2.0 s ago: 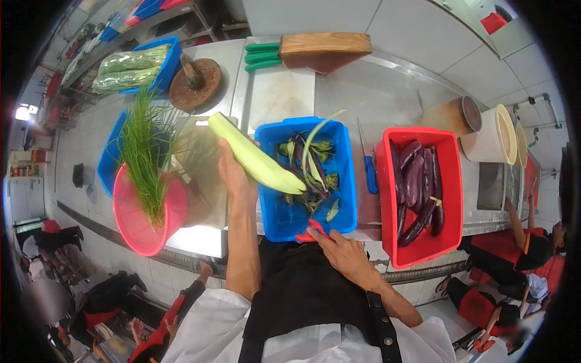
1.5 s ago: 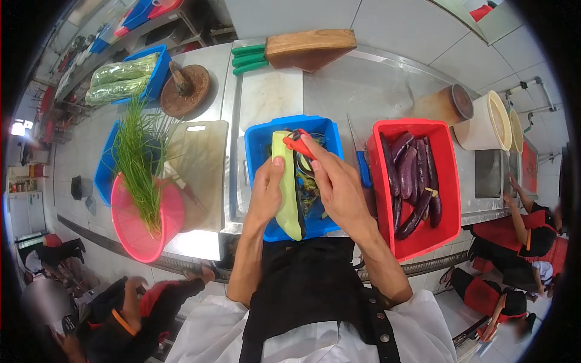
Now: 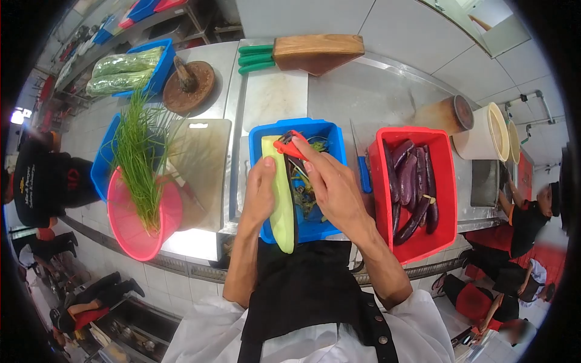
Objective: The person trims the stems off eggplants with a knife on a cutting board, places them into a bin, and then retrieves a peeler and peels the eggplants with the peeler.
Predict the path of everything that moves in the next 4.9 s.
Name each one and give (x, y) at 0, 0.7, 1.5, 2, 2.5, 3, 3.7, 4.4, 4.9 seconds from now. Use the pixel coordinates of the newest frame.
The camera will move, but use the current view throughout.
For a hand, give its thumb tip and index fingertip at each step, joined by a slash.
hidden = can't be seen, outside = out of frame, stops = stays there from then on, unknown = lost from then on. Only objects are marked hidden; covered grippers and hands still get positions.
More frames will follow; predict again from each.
red vegetable peeler: (291, 147) (292, 147) (282, 169) (286, 160) (339, 173) (329, 143) (321, 177) (307, 184) (313, 186)
long thick eggplant: (281, 194) (288, 195) (283, 191) (285, 189) (278, 170) (286, 221) (264, 228) (271, 226) (259, 227)
left hand: (269, 156)/(286, 163) (263, 152)/(290, 159) (248, 149)/(277, 153) (242, 146)/(272, 144) (208, 167)/(232, 146) (285, 191)/(308, 204) (259, 200)/(281, 206) (291, 221)/(285, 207) (289, 226)/(274, 209)
right hand: (309, 167)/(301, 137) (306, 170)/(301, 140) (301, 190)/(291, 158) (305, 181)/(295, 150) (349, 169)/(319, 171) (339, 156)/(341, 142) (320, 180)/(333, 174) (299, 177)/(314, 178) (303, 181)/(317, 179)

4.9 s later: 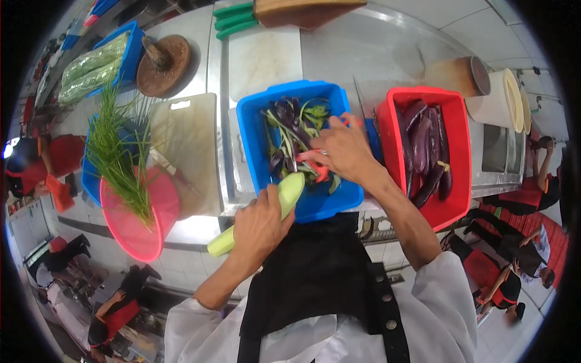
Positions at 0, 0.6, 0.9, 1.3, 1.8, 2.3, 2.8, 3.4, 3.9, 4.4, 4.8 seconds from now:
red vegetable peeler: (317, 162) (330, 155) (318, 159) (318, 166) (309, 183) (315, 154) (455, 186) (472, 179) (360, 156) (340, 159) (343, 162)
long thick eggplant: (260, 216) (276, 223) (280, 218) (262, 223) (254, 209) (252, 204) (398, 167) (439, 139) stops
curved eggplant: (429, 186) (429, 186) (429, 186) (429, 186) (429, 186) (429, 186) (429, 186) (446, 194) (285, 159) (274, 169) (280, 174)
left hand: (293, 210)/(274, 193) (302, 221)/(278, 191) (297, 216)/(278, 193) (279, 213)/(274, 188) (265, 203)/(273, 185) (282, 214)/(267, 174) (419, 137)/(417, 136) (407, 162)/(408, 161) (282, 142)/(301, 150) (266, 149)/(286, 156) (276, 163)/(286, 160)
right hand: (305, 157)/(321, 151) (319, 149)/(329, 140) (307, 154)/(323, 149) (305, 158)/(323, 155) (300, 175)/(319, 172) (313, 143)/(317, 150) (460, 176)/(459, 181) (462, 183)/(469, 186) (357, 165)/(366, 147) (342, 174)/(351, 145) (343, 175)/(353, 150)

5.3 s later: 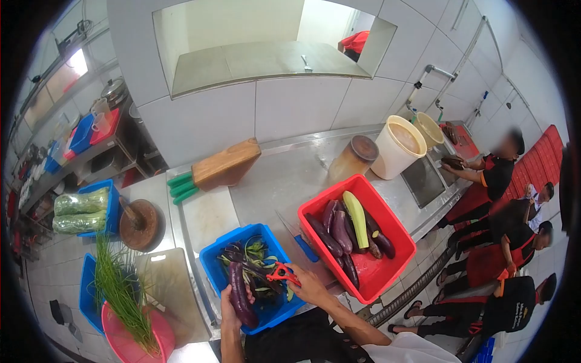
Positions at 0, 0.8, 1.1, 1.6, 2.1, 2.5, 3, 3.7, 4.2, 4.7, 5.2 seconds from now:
red vegetable peeler: (284, 274) (281, 267) (250, 250) (243, 288) (230, 254) (243, 283) (252, 307) (247, 258) (251, 297) (231, 263) (227, 264)
curved eggplant: (241, 295) (239, 284) (244, 272) (214, 269) (242, 286) (224, 279) (209, 278) (257, 293) (212, 283) (245, 292) (241, 290)
left hand: (227, 284)/(244, 285) (221, 272)/(240, 272) (227, 260)/(242, 260) (194, 262)/(211, 259) (226, 269)/(237, 264) (200, 268)/(219, 258) (181, 273)/(200, 261) (232, 277)/(257, 271) (191, 271)/(212, 264) (225, 272)/(243, 265) (211, 275)/(234, 267)
right hand: (288, 283)/(287, 264) (286, 275)/(284, 258) (263, 262)/(253, 243) (263, 296)/(247, 284) (250, 267)/(236, 247) (262, 294)/(246, 278) (273, 313)/(252, 303) (265, 270)/(251, 252) (271, 308)/(251, 295) (249, 269)/(234, 254) (247, 275)/(232, 257)

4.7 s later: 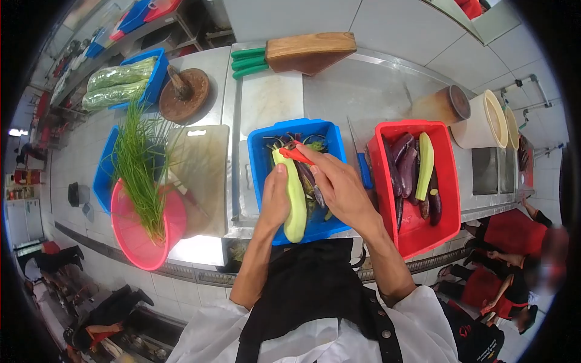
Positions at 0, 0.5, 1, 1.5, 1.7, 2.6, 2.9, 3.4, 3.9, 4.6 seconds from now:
red vegetable peeler: (295, 154) (289, 154) (310, 219) (294, 221) (313, 207) (312, 220) (292, 157) (308, 231) (289, 199) (343, 176)
curved eggplant: (292, 195) (288, 191) (254, 187) (251, 181) (262, 189) (253, 180) (293, 191) (246, 171) (261, 180) (291, 194)
left hand: (279, 163)/(302, 162) (261, 162)/(292, 161) (213, 165)/(239, 167) (217, 156)/(243, 155) (225, 157)/(252, 160) (211, 148)/(239, 149) (263, 154)/(288, 158) (206, 144)/(232, 141) (221, 149)/(251, 154) (225, 189)/(252, 174)
right hand: (314, 169)/(303, 144) (308, 176)/(299, 147) (329, 241)/(312, 221) (314, 237)/(297, 217) (327, 231)/(315, 206) (328, 237)/(313, 218) (309, 181)/(300, 151) (328, 239)/(310, 221) (309, 219)/(293, 194) (331, 190)/(332, 177)

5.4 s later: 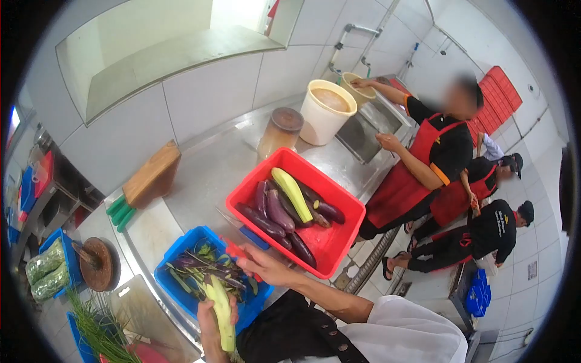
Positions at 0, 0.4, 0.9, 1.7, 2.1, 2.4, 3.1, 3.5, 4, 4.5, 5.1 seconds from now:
red vegetable peeler: (238, 254) (231, 256) (221, 277) (209, 295) (210, 293) (213, 288) (225, 288) (322, 210) (344, 186) (205, 253) (178, 273)
curved eggplant: (221, 312) (224, 318) (234, 339) (232, 333) (226, 326) (222, 327) (196, 327) (279, 243) (311, 232) stops
short eggplant: (330, 212) (330, 212) (330, 212) (330, 212) (330, 212) (330, 212) (330, 212) (330, 212) (338, 201) (202, 277) (196, 292)
left hand: (209, 298)/(226, 290) (199, 299)/(221, 291) (205, 317)/(223, 315) (219, 317)/(211, 313) (217, 315)/(202, 311) (220, 326)/(205, 309) (195, 320)/(189, 319) (265, 237)/(254, 224) (265, 257)/(259, 248) (192, 280)/(199, 268) (186, 290)/(191, 283)
right hand: (241, 255)/(233, 255) (231, 248)/(232, 250) (210, 279)/(220, 269) (200, 296)/(211, 286) (200, 287)/(214, 279) (201, 292)/(212, 283) (210, 290)/(226, 283) (320, 208)/(317, 220) (333, 194)/(343, 182) (214, 263)/(209, 242) (196, 282)/(180, 265)

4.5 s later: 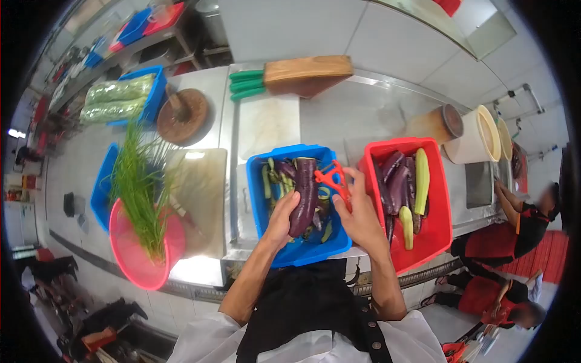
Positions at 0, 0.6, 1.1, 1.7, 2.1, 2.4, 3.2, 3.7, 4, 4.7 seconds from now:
red vegetable peeler: (334, 180) (292, 179) (291, 189) (294, 188) (287, 200) (296, 204) (298, 198) (307, 183) (296, 252) (301, 244)
short eggplant: (303, 196) (287, 206) (278, 201) (282, 205) (276, 199) (274, 199) (284, 194) (293, 212) (259, 190) (265, 192)
left hand: (297, 194)/(307, 186) (282, 199)/(289, 194) (268, 194)/(279, 191) (261, 194)/(280, 194) (257, 189)/(279, 194) (255, 187)/(277, 186) (269, 182)/(282, 176) (287, 192)/(302, 191) (238, 177)/(257, 174) (246, 177)/(266, 171)
right hand: (336, 194)/(345, 172) (303, 200)/(300, 172) (304, 214)/(298, 184) (304, 213)/(298, 183) (305, 220)/(299, 193) (309, 225)/(301, 199) (312, 224)/(303, 197) (318, 207)/(314, 179) (310, 261)/(296, 243) (318, 261)/(302, 242)

